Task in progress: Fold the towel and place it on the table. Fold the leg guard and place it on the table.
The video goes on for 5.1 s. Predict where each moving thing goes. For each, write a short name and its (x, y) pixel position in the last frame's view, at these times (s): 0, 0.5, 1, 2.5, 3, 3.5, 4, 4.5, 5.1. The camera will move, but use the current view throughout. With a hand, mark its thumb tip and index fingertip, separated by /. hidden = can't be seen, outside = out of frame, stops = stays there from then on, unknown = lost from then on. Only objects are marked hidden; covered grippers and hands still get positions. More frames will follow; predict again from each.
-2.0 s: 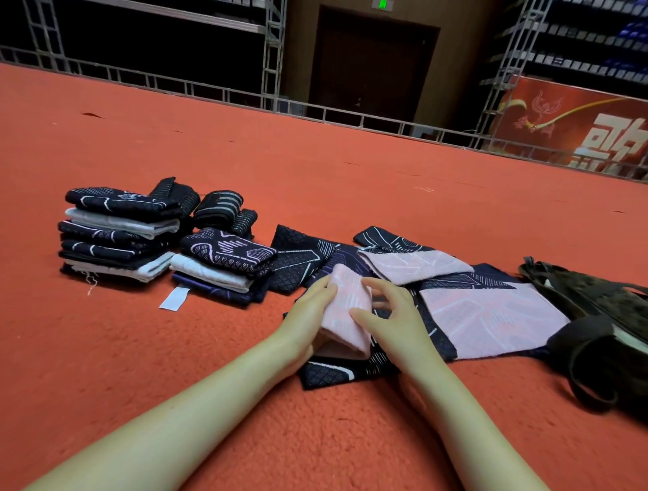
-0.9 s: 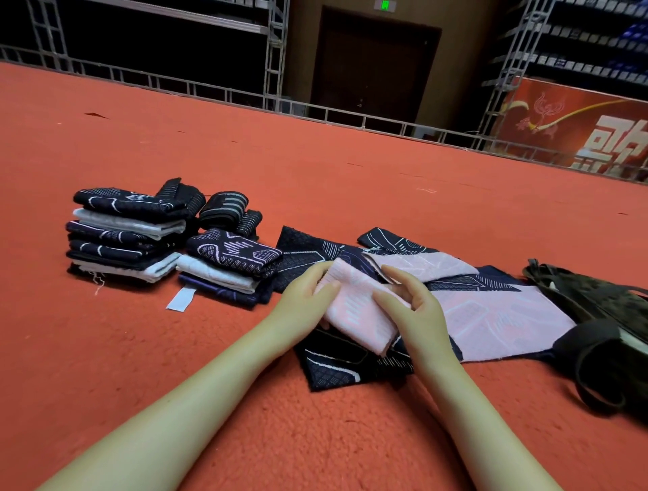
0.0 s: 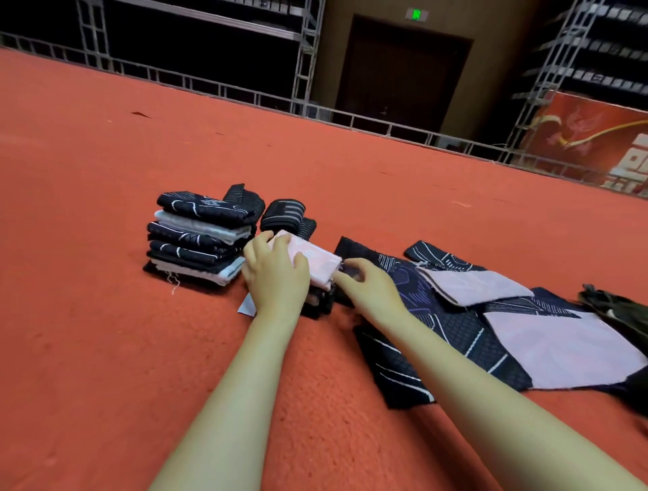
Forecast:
black leg guard with white lines: (446, 349) (446, 349) (453, 366) (439, 351) (439, 354) (445, 346) (462, 347) (436, 350) (423, 346)
left hand: (295, 255)/(287, 234) (388, 292)/(389, 287) (403, 341)/(403, 314) (387, 314)/(394, 297) (410, 323)/(410, 296) (416, 332)/(408, 282) (427, 335)/(423, 303) (420, 306)/(435, 304) (390, 323)/(397, 289)
right hand: (335, 272)/(337, 265) (431, 331)/(428, 314) (444, 328)/(438, 321) (434, 325)/(432, 312) (427, 338)/(432, 312) (439, 325)/(442, 309) (457, 315)/(450, 292) (425, 331)/(436, 299) (428, 345)/(425, 310)

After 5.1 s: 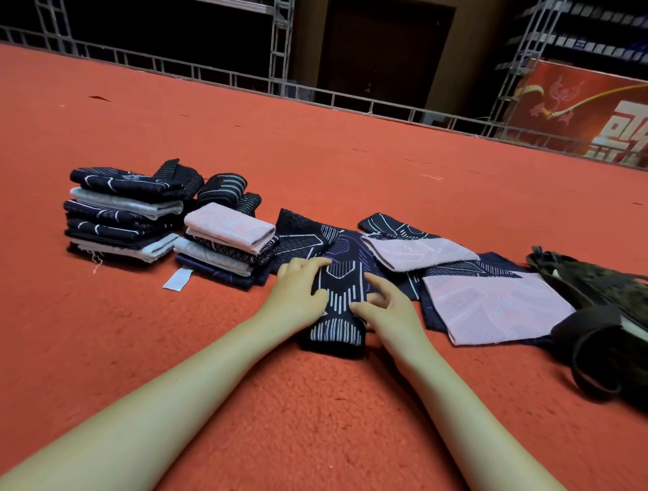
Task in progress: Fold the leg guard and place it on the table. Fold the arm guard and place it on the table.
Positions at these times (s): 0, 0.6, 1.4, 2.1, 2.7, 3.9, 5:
black leg guard with white lines: (339, 307) (352, 282) (244, 202) (251, 221) (232, 217) stops
navy arm guard with purple lines: (349, 248) (349, 248) (349, 248) (349, 248) (340, 270) (328, 273) (363, 309)
left hand: (319, 289)/(329, 256) (327, 256)/(333, 231) (209, 195)/(191, 168) (238, 211)/(239, 201) (323, 277)/(317, 253) (310, 222)/(328, 217) (316, 277)/(320, 249)
right hand: (353, 308)/(354, 275) (368, 284)/(374, 259) (263, 214)/(260, 196) (353, 301)/(352, 284) (356, 300)/(354, 283) (379, 270)/(373, 248) (417, 292)/(432, 270)

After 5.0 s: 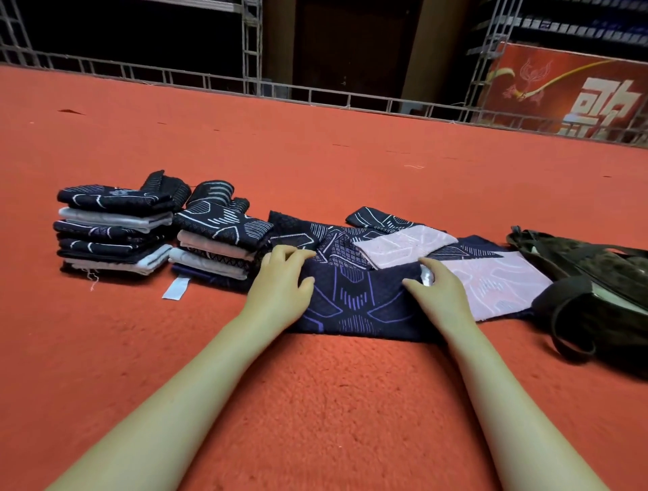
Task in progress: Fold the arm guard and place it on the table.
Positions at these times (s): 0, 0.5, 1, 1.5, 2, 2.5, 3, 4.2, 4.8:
navy arm guard with purple lines: (356, 301) (358, 301) (363, 306) (362, 304) (353, 301) (351, 299) (364, 292) (334, 292) (329, 261)
left hand: (309, 275)/(311, 248) (324, 281)/(333, 266) (347, 288)/(350, 272) (358, 281)/(344, 263) (335, 287)/(335, 260) (338, 288)/(337, 250) (353, 292)/(352, 268) (309, 269)/(313, 242) (311, 236)/(310, 209)
right hand: (406, 280)/(419, 258) (392, 266)/(393, 246) (370, 294)/(374, 282) (371, 280)/(374, 264) (362, 287)/(369, 261) (363, 278)/(371, 262) (370, 276)/(364, 267) (342, 292)/(340, 264) (348, 279)/(348, 257)

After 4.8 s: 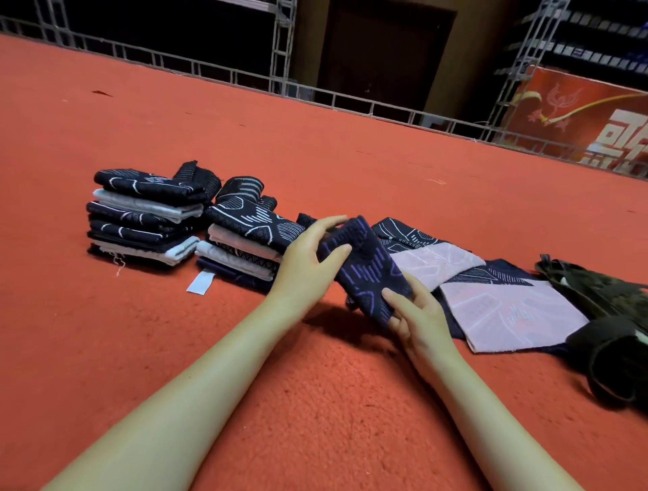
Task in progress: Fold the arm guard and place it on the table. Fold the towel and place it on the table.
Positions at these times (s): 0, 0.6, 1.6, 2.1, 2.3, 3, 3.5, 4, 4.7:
navy arm guard with purple lines: (364, 271) (265, 220) (260, 215) stops
pink knit cloth (towel): (435, 263) (435, 263) (437, 262) (381, 279) (380, 275) (390, 300) (379, 310) (369, 304) (365, 308)
left hand: (346, 244)/(347, 215) (239, 214)/(229, 195) (360, 276)/(368, 257) (371, 275)/(382, 245) (360, 268)/(375, 242) (329, 264)/(343, 239) (322, 278)/(328, 240) (309, 272)/(318, 241) (327, 283)/(331, 255)
right hand: (378, 291)/(379, 269) (276, 221)/(283, 212) (439, 276)/(431, 271) (403, 267)/(400, 246) (410, 273)/(406, 244) (431, 267)/(427, 264) (411, 298)/(403, 277) (418, 303)/(415, 274) (405, 293)/(400, 280)

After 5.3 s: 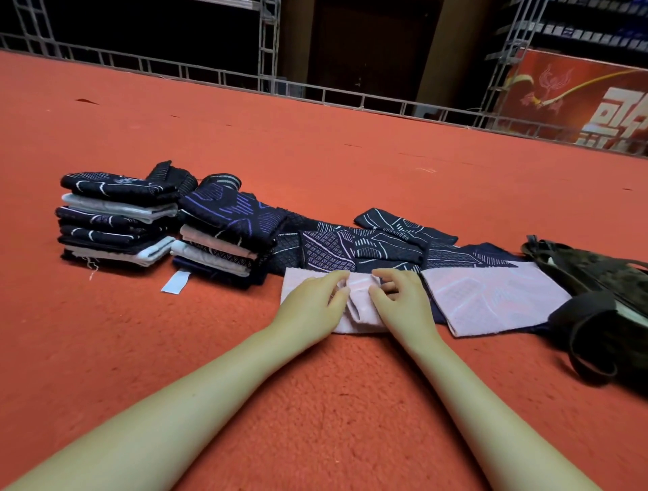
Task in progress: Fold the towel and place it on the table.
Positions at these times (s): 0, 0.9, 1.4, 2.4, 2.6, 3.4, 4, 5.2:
pink knit cloth (towel): (354, 302) (356, 294) (334, 294) (334, 294) (341, 295) (178, 300) (167, 301) (167, 301)
pink knit cloth (towel): (494, 299) (494, 299) (494, 299) (494, 299) (494, 299) (494, 299) (507, 301) (407, 283)
left hand: (346, 285)/(351, 269) (346, 294)/(342, 267) (338, 258)/(352, 275) (315, 283)/(322, 247) (327, 276)/(333, 241) (141, 297)/(132, 272) (356, 332)/(368, 308) (353, 254)/(367, 243)
right hand: (376, 288)/(372, 273) (372, 283)/(367, 267) (337, 296)/(333, 270) (345, 301)/(333, 279) (353, 295)/(340, 273) (246, 306)/(254, 288) (464, 345)/(462, 323) (426, 309)/(416, 292)

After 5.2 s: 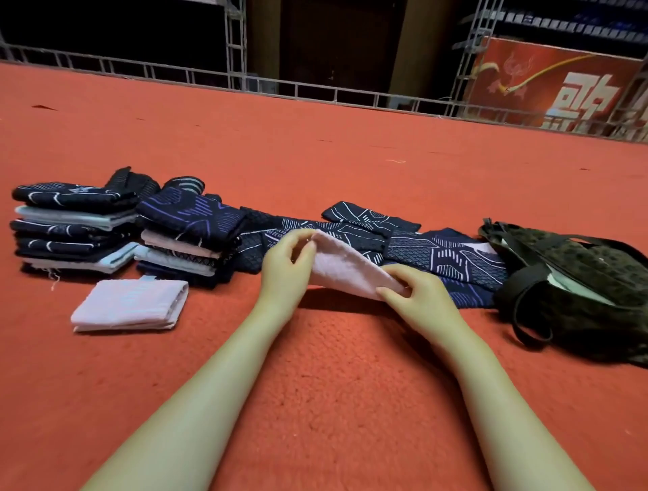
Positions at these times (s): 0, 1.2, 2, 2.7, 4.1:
pink knit cloth (towel): (349, 268) (342, 299) (336, 298) (355, 299) (341, 280)
left hand: (309, 246)/(321, 235) (335, 294)/(345, 286) (324, 287)/(329, 262) (357, 269)/(368, 284) (312, 269)/(318, 252)
right hand: (382, 292)/(371, 277) (381, 276)/(371, 275) (360, 292)/(366, 271) (367, 291)/(354, 267) (357, 290)/(359, 269)

